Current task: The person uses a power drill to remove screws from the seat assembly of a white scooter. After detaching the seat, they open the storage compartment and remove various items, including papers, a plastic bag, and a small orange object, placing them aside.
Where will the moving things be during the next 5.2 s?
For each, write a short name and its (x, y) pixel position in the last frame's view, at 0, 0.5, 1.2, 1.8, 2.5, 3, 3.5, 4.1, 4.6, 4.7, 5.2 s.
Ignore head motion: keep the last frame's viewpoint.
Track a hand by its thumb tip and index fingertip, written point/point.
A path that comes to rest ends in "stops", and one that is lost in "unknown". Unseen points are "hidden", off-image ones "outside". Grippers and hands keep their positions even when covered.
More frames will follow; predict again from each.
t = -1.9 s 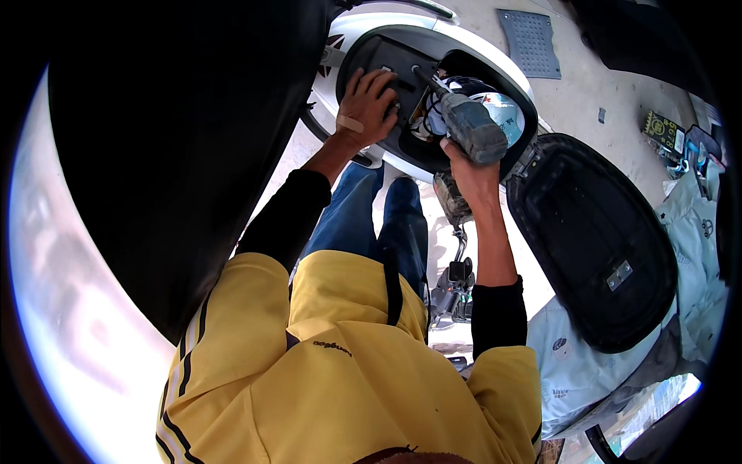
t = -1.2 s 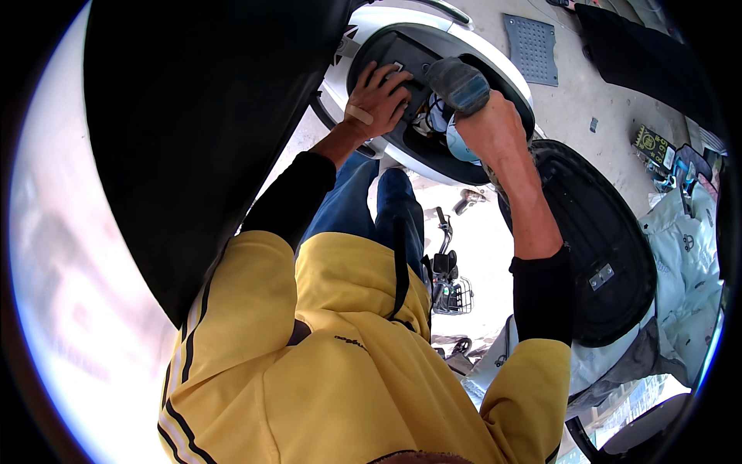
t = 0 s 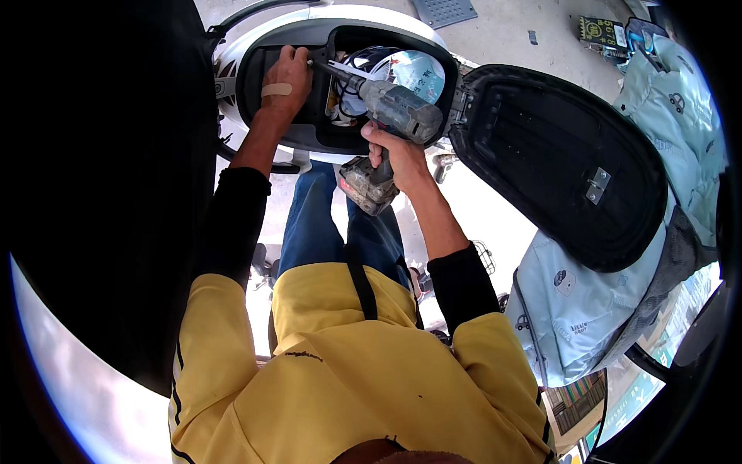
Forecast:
gray cordless impact drill: (400, 113) (442, 199) (454, 229) (448, 235) (450, 236) (453, 235) (452, 236) (456, 239) (457, 247) stops
light blue hand fan bundled with papers and cable: (416, 77) (416, 77) (407, 91) (403, 92) (399, 84) (398, 89) (403, 93) (386, 75) (359, 70) (356, 70) (358, 61)
left hand: (309, 68)/(307, 58) (316, 71)/(311, 64) (376, 66)/(363, 54) (373, 112)/(358, 104) (378, 84)/(352, 68) (382, 89)/(357, 77) (383, 97)/(374, 90) (343, 73)/(322, 75) (303, 62)/(280, 64) (299, 60)/(276, 63) (306, 46)/(284, 43)
right hand: (366, 131)/(371, 133) (409, 203)/(409, 199) (427, 231)/(426, 227) (424, 239)/(426, 236) (428, 240)/(428, 238) (430, 239)/(431, 237) (430, 239)/(431, 238) (433, 243)/(435, 242) (435, 251)/(438, 247) stops

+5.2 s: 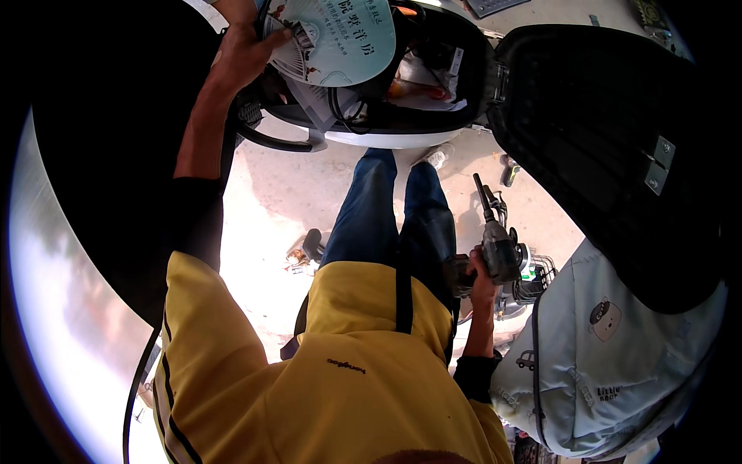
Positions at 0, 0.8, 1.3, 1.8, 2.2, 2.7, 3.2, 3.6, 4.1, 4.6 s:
gray cordless impact drill: (500, 253) (498, 251) (497, 251) (481, 256) (411, 260) (369, 252) (366, 248) (349, 237) (335, 232) (334, 232)
small metal bolts: hidden hidden (351, 124) (360, 143) (388, 184) (394, 177) hidden hidden hidden hidden
light blue hand fan bundled with papers and cable: (333, 35) (380, 15) (380, 15) (380, 15) (380, 15) (380, 15) (380, 15) hidden hidden hidden
left hand: (288, 32)/(277, 34) outside (346, 119)/(352, 125) (353, 130)/(375, 134) (390, 182)/(395, 182) (395, 181)/(402, 178) (379, 193)/(378, 190) (361, 164)/(364, 162) (349, 126)/(351, 123) (343, 93)/(345, 92)
right hand: (473, 254)/(476, 252) (473, 252)/(475, 251) (471, 251)/(473, 251) (454, 257)/(457, 257) (397, 259)/(406, 255) (363, 258)/(373, 253) (363, 252)/(374, 247) (350, 240)/(361, 236) (346, 237)/(355, 230) (345, 236)/(354, 230)

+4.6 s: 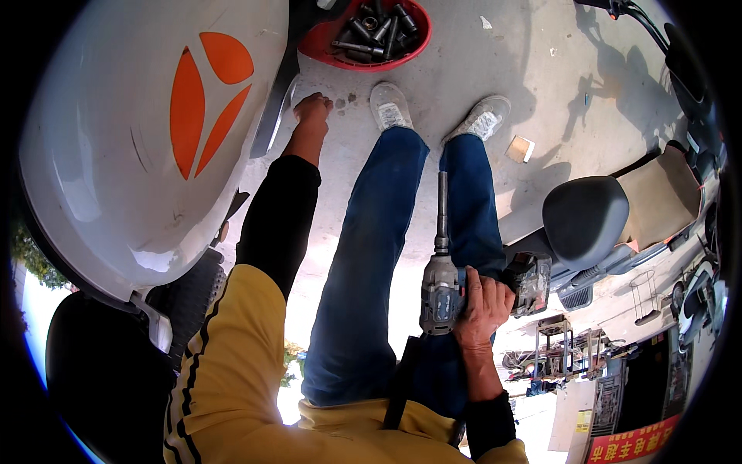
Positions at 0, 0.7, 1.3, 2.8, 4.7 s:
gray cordless impact drill: (442, 295) (474, 273) (505, 288) (552, 299) hidden
small pink notebook: hidden (175, 57) hidden (193, 39) outside
left hand: (340, 97)/(342, 94) (378, 234)/(393, 235) (364, 134)/(367, 130) (199, 39)/(196, 46) outside
right hand: (467, 287)/(476, 266) (491, 270)/(494, 249) (511, 290)/(525, 263) (524, 309)/(536, 301) unknown

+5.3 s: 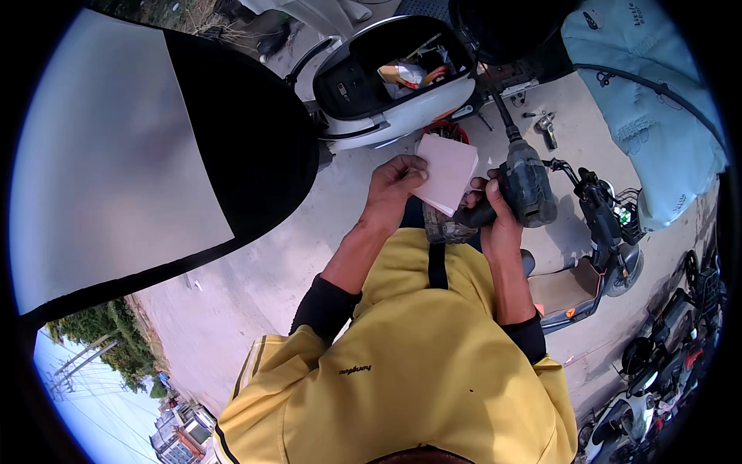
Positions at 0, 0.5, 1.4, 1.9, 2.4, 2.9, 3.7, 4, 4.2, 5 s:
gray cordless impact drill: (526, 183) (527, 228) (494, 236) (516, 236) (514, 233) (513, 234) (511, 223) (509, 225) (506, 226) (509, 235)
orange lanyard with card and dark pouch: (434, 75) (434, 75) (406, 29) (429, 24) hidden hidden hidden hidden hidden hidden
tan envelope with red packet: (394, 74) (394, 74) (394, 74) (394, 74) (394, 74) (410, 73) (398, 8) hidden hidden hidden
left hand: (420, 173)/(423, 165) (369, 13)/(366, 5) (393, 20)/(389, 19) (404, 10)/outside (423, 69)/(416, 56) (418, 83)/(403, 79) (385, 4)/(383, 2) outside (384, 7)/(374, 5) (425, 47)/(430, 59)
right hand: (493, 183)/(494, 171) (504, 224)/(515, 215) (482, 242)/(488, 236) (500, 245)/(505, 243) (499, 237)/(504, 239) (499, 240)/(504, 243) (499, 228)/(503, 232) (496, 230)/(502, 232) (491, 230)/(498, 232) (493, 242)/(499, 241)

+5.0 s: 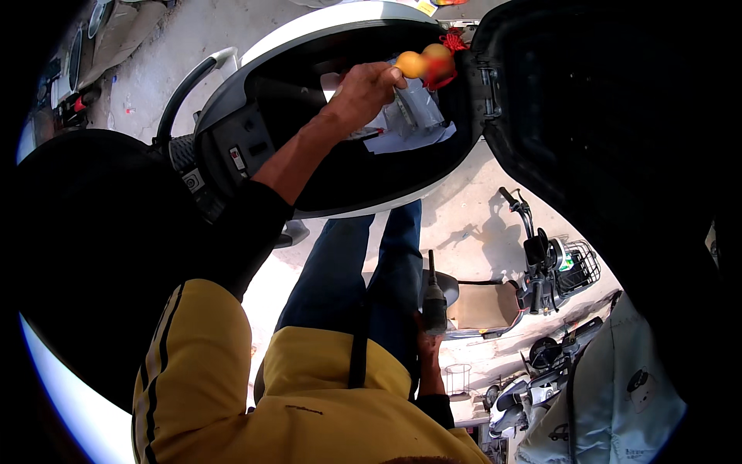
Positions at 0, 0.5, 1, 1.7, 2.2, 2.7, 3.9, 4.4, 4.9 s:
gray cordless impact drill: (434, 310) (434, 306) (429, 309) (439, 310) (438, 309) (437, 311) (436, 298) (422, 298) (422, 298)
gourd ornament with red tassel: (424, 64) outside hidden hidden hidden hidden hidden hidden hidden
bunch of white paper packets and chopsticks: (420, 107) (420, 107) (420, 107) (369, 86) (397, 79) (393, 92) outside outside outside
left hand: (399, 71)/(401, 88) outside (419, 23)/(406, 9) (392, 103)/(380, 96) (425, 90)/(390, 75) (408, 96)/(392, 96) outside outside outside

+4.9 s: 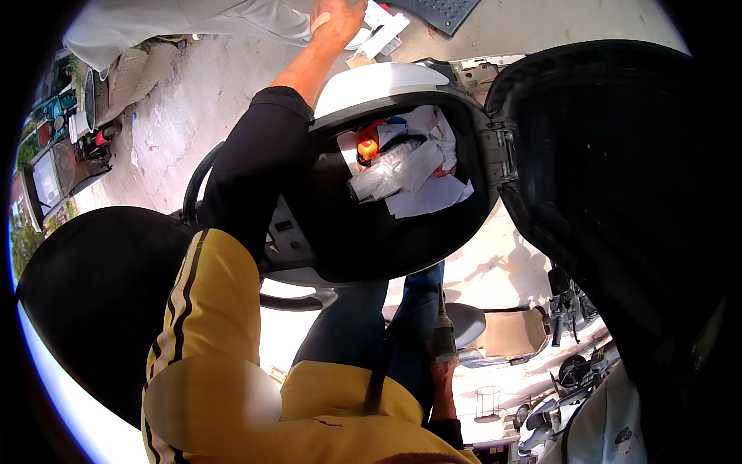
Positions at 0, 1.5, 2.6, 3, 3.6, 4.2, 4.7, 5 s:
gray cordless impact drill: (443, 336) (456, 339) (455, 333) (446, 336) (463, 336) (455, 337) stops
clear plastic bags and wrappers: (395, 172) (428, 154) (391, 59) (424, 29) hidden hidden hidden hidden
small orange and red ornament: (368, 148) (393, 146) outside hidden hidden hidden hidden hidden
white paper sheet: (429, 197) (429, 197) (429, 197) (429, 197) (454, 184) (410, 148) (428, 146) (442, 144)
left hand: outside (410, 173)/(417, 147) outside (397, 23)/outside (423, 198)/(432, 183) (389, 159)/(370, 138) (402, 168)/(399, 135) (453, 158)/(436, 106)
right hand: (428, 343)/(435, 342) (440, 344)/(450, 338) (438, 340)/(446, 334) (428, 343)/(438, 337) (444, 343)/(457, 330) (438, 343)/(447, 337) stops

